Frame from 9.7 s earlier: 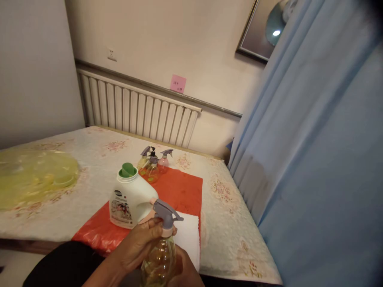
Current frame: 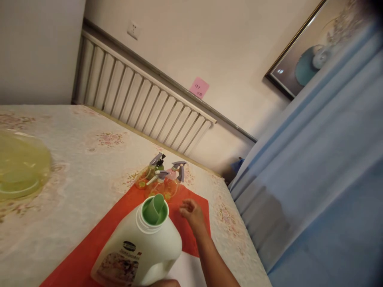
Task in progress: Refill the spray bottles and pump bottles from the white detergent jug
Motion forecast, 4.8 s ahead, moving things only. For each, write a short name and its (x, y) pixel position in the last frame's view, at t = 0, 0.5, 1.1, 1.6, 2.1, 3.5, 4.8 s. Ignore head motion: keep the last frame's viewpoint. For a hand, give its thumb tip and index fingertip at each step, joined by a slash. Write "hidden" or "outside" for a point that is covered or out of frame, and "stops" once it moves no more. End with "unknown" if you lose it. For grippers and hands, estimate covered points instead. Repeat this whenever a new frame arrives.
clear yellow ribbed spray bottle: (171, 187) (170, 190) (196, 228) outside outside outside outside
grey spray head with peach trigger: (181, 172) (181, 173) (220, 211) (230, 259) (231, 266) (230, 274) (253, 285)
right hand: (180, 208)/(183, 202) (171, 186)/(174, 184) (201, 224)/(204, 217) (211, 282)/(210, 262) (216, 270)/(218, 260) (219, 270)/(231, 253) (236, 270)/(242, 255)

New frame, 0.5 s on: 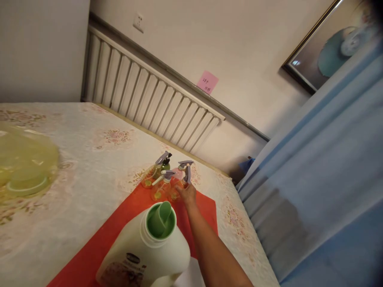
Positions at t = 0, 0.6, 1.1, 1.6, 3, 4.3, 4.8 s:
clear yellow ribbed spray bottle: (176, 190) (204, 233) outside outside outside outside outside
grey spray head with peach trigger: (188, 173) (232, 218) (247, 279) outside outside outside outside
right hand: (177, 186)/(181, 184) (210, 230)/(213, 222) outside/(221, 275) outside/(230, 274) (232, 286)/(244, 265) outside/(259, 271) outside

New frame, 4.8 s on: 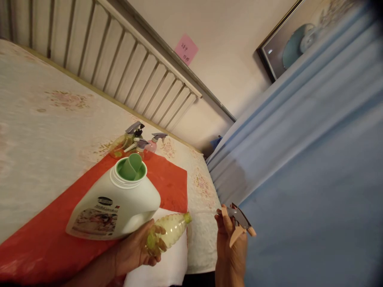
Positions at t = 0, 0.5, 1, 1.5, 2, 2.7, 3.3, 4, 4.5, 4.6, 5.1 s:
white detergent jug: (117, 203) (117, 203) (117, 203) (117, 203) (117, 203) (117, 203) (117, 203) (108, 201) (138, 166) (154, 166) (188, 215)
clear yellow ribbed spray bottle: (168, 232) (168, 233) (168, 235) (168, 234) (168, 241) (157, 258) (137, 276) (130, 275) (120, 273) (120, 264) (120, 222)
grey spray head with peach trigger: (238, 219) (236, 195) (163, 192) (157, 196) stops
left hand: (156, 219)/(164, 231) (154, 219)/(164, 231) (154, 218)/(164, 233) (155, 220)/(165, 232) (157, 233)/(170, 235) (151, 264)/(165, 239) outside/(152, 253) outside/(145, 262) outside/(141, 247) (110, 284)/(138, 239) (120, 233)/(131, 202)
right hand: (225, 212)/(233, 208) (225, 190)/(228, 186) (166, 196)/(163, 188) (178, 209)/(177, 206) (180, 236)/(177, 222) (169, 254)/(167, 232) (168, 233)/(169, 212) (125, 209)/(130, 192) (156, 174)/(161, 171) (171, 172)/(177, 171) (201, 203)/(207, 203)

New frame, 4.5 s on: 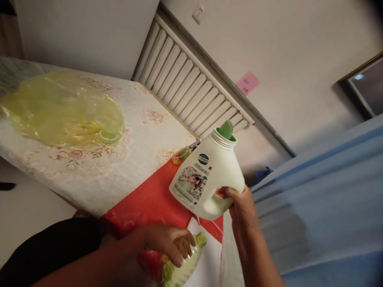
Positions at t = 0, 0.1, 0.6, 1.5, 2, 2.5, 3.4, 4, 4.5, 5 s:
white detergent jug: (209, 177) (221, 182) (242, 243) (239, 276) (238, 274) (238, 270) stops
clear yellow ribbed spray bottle: (182, 261) (183, 253) (183, 217) (181, 213) stops
left hand: (179, 276)/(194, 249) (180, 265)/(194, 241) (183, 227)/(191, 205) (185, 218)/(193, 198) (191, 213)/(196, 206) stops
right hand: (223, 189)/(226, 188) (236, 192)/(240, 193) (260, 237)/(263, 240) (259, 281)/(244, 252) (261, 269)/(243, 248) (257, 259)/(242, 239) (256, 256)/(242, 236) stops

